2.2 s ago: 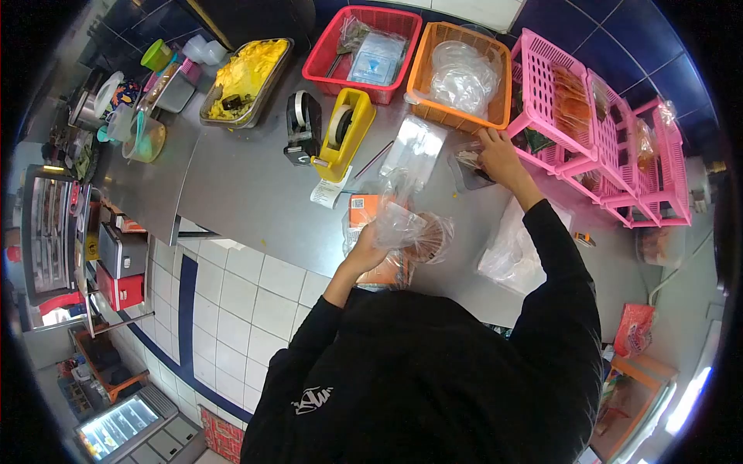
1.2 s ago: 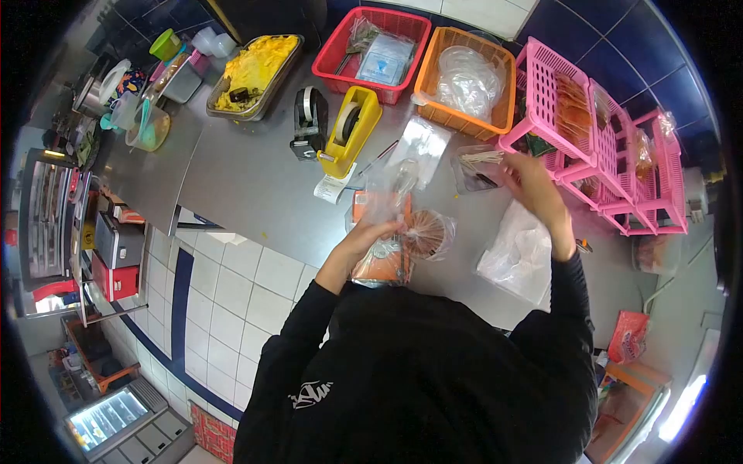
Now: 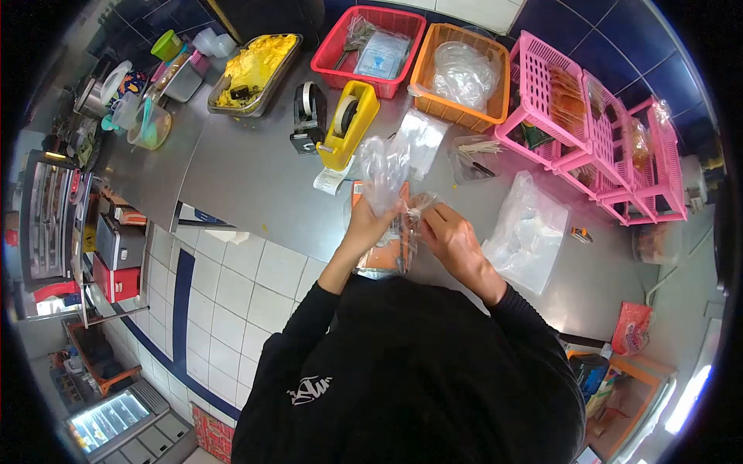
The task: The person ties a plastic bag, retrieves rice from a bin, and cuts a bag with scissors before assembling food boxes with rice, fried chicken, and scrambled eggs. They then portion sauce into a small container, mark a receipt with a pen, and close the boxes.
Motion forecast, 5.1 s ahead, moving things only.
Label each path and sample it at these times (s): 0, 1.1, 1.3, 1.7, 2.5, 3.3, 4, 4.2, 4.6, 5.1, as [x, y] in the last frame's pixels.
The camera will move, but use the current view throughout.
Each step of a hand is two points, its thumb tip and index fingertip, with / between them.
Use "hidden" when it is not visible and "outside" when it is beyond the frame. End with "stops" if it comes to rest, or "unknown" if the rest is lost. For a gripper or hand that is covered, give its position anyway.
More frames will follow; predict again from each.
clear plastic bag with orange food boxes: [389, 227] [383, 231] [381, 233] [381, 232] [378, 233] [378, 234] [391, 220] [389, 217] [401, 226] [570, 267]
left hand: [400, 203]/[393, 191] [380, 228]/[385, 223] [375, 220]/[375, 214] [380, 221]/[373, 212] [380, 222]/[375, 213] [378, 217]/[372, 208] [388, 233]/[391, 226] [382, 232]/[387, 221] [382, 230]/[391, 216] [579, 252]/[589, 247]
right hand: [427, 225]/[428, 221] [410, 224]/[407, 213] [400, 234]/[395, 227] [394, 239]/[383, 230] [384, 232]/[384, 220] [386, 234]/[387, 232] [402, 234]/[406, 231] [404, 234]/[404, 234] [414, 267]/[413, 267] [408, 383]/[406, 384]

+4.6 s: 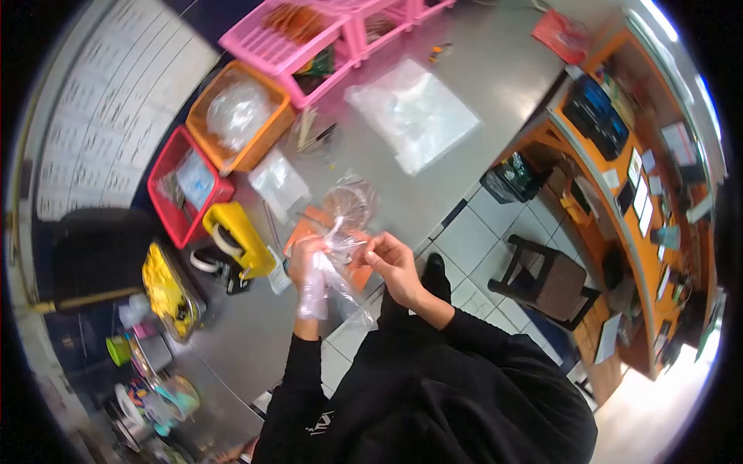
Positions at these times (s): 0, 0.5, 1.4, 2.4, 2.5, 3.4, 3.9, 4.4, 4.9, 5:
clear plastic bag with orange food boxes: [334, 241] [427, 71] hidden hidden hidden hidden hidden hidden hidden hidden
purple storage bin lid: hidden [489, 174] [421, 150] [427, 152] [427, 152] [438, 155] [451, 171] [436, 185] [431, 180] [430, 177]
clear plastic storage bin: hidden [440, 177] [440, 177] [414, 161] [419, 172] [421, 185] [421, 185] [446, 191] [471, 197] [472, 192]
clear bag of brown sachets: hidden hidden hidden [444, 197] [444, 197] [419, 171] [454, 206] [453, 259] [446, 265] [445, 268]
left hand: [331, 259]/[320, 247] [445, 64]/[443, 52] [425, 198]/[429, 177] [415, 172]/[414, 162] [414, 173]/[412, 162] [416, 164]/[415, 156] [430, 206]/[435, 201] [441, 261]/[448, 260] [429, 263]/[439, 259] [425, 266]/[436, 261]
right hand: [366, 253]/[366, 254] [507, 290]/[508, 292] [472, 291]/[488, 280] [429, 206]/[431, 205] [435, 215]/[438, 214] [448, 151]/[442, 146] [458, 161]/[457, 162] [470, 210]/[466, 212] [458, 203]/[468, 210] [457, 199]/[467, 207]

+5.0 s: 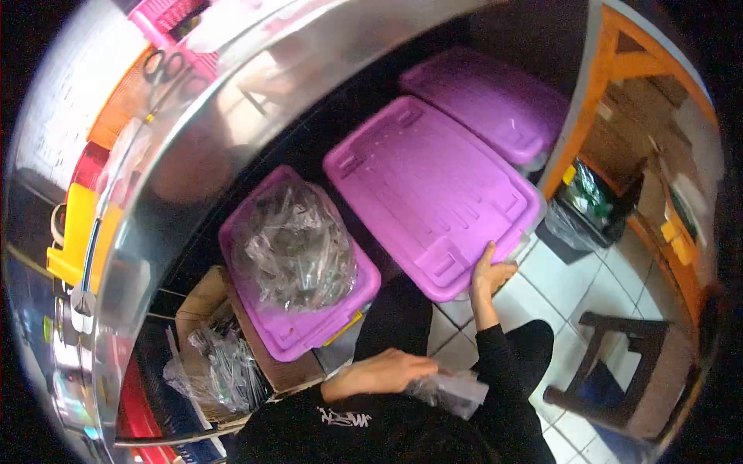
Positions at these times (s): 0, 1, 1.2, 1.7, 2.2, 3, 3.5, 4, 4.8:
black-handled scissors: [160, 77] [160, 77] [160, 77] [125, 24] [223, 79] hidden hidden hidden hidden

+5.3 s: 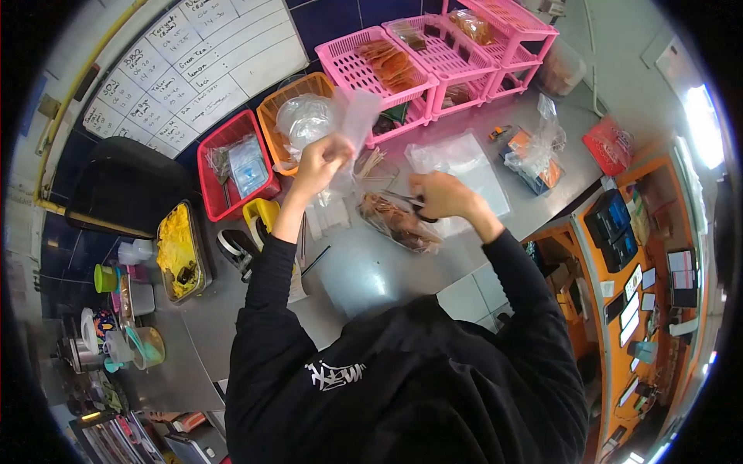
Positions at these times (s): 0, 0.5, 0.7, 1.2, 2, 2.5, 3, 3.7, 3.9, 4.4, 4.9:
clear bag of brown sachets: [398, 220] [398, 220] [398, 220] [362, 225] [235, 374] hidden hidden hidden hidden hidden hidden
black-handled scissors: [416, 204] [456, 208] [460, 193] [460, 193] hidden hidden hidden hidden hidden hidden hidden
strip of clear plastic: [352, 130] [299, 157] [297, 174] [237, 157] hidden hidden hidden hidden hidden hidden hidden
left hand: [351, 150]/[351, 151] [313, 171]/[316, 169] [310, 186]/[313, 185] [258, 168]/[259, 165] outside outside outside unknown
right hand: [416, 213]/[419, 193] [458, 211]/[459, 200] [416, 230]/[425, 198] [394, 245]/[378, 221] [194, 359]/[183, 352] [167, 462]/outside unknown

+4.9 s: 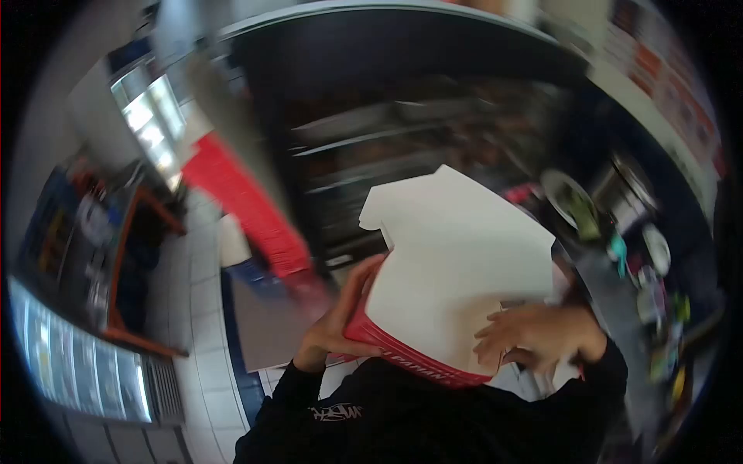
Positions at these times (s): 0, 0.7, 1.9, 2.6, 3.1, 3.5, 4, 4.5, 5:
red and white paper food box: [453, 284] [634, 311] [635, 252] [614, 282] stops
red and white paper food box: [453, 284] [618, 324] [653, 286] [633, 335] stops
red cooler lid: [350, 321] [350, 321] [350, 321] [350, 321] [362, 301] [364, 313] [312, 317] [306, 322] [351, 327]
white paper cover sheet: hidden hidden hidden hidden hidden hidden [363, 312] [329, 282] [334, 298]
left hand: [382, 357]/[380, 258] [608, 331]/[635, 307] [618, 274]/[625, 246] [546, 303]/[550, 296] [367, 315]/[366, 308] [381, 307]/[375, 308] [360, 322]/[358, 321] [327, 307]/[331, 300] [327, 326]/[336, 316]
right hand: [505, 364]/[485, 359] [633, 321]/[631, 321] [667, 284]/[663, 284] [629, 320]/[634, 319] [441, 390]/[446, 384] [388, 365]/[395, 360] [294, 359]/[303, 341] [289, 371]/[288, 358] [334, 357]/[338, 347]

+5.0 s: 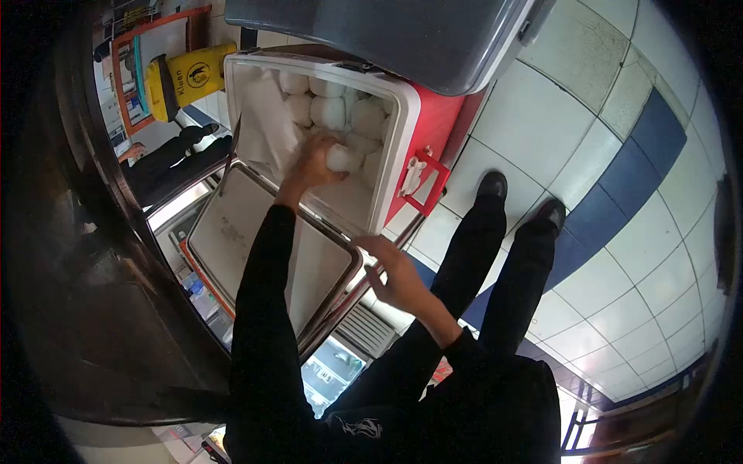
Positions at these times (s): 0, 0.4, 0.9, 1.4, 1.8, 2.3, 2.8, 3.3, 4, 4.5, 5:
paper-wrapped rice ball: [339, 158] [365, 204] [422, 260] [361, 267] [436, 317] [464, 382] outside hidden hidden hidden hidden
paper-wrapped rice ball: hidden hidden hidden [346, 183] [400, 280] [430, 347] outside hidden hidden hidden hidden
paper-wrapped rice ball: hidden hidden hidden hidden hidden [366, 108] [356, 390] [243, 355] hidden hidden hidden
left hand: [344, 174]/[340, 142] [348, 182]/[365, 158] [381, 181]/[383, 155] [333, 209]/[337, 164] [390, 107]/[372, 90] [386, 107]/[351, 99] [346, 392]/[363, 379] [234, 364]/[235, 343] [339, 339]/[400, 289] unknown
right hand: [368, 271]/[353, 245] [353, 234]/[374, 175] [422, 275]/[426, 228] [375, 302]/[356, 235] [451, 339]/[420, 291] [488, 397]/[456, 363] unknown

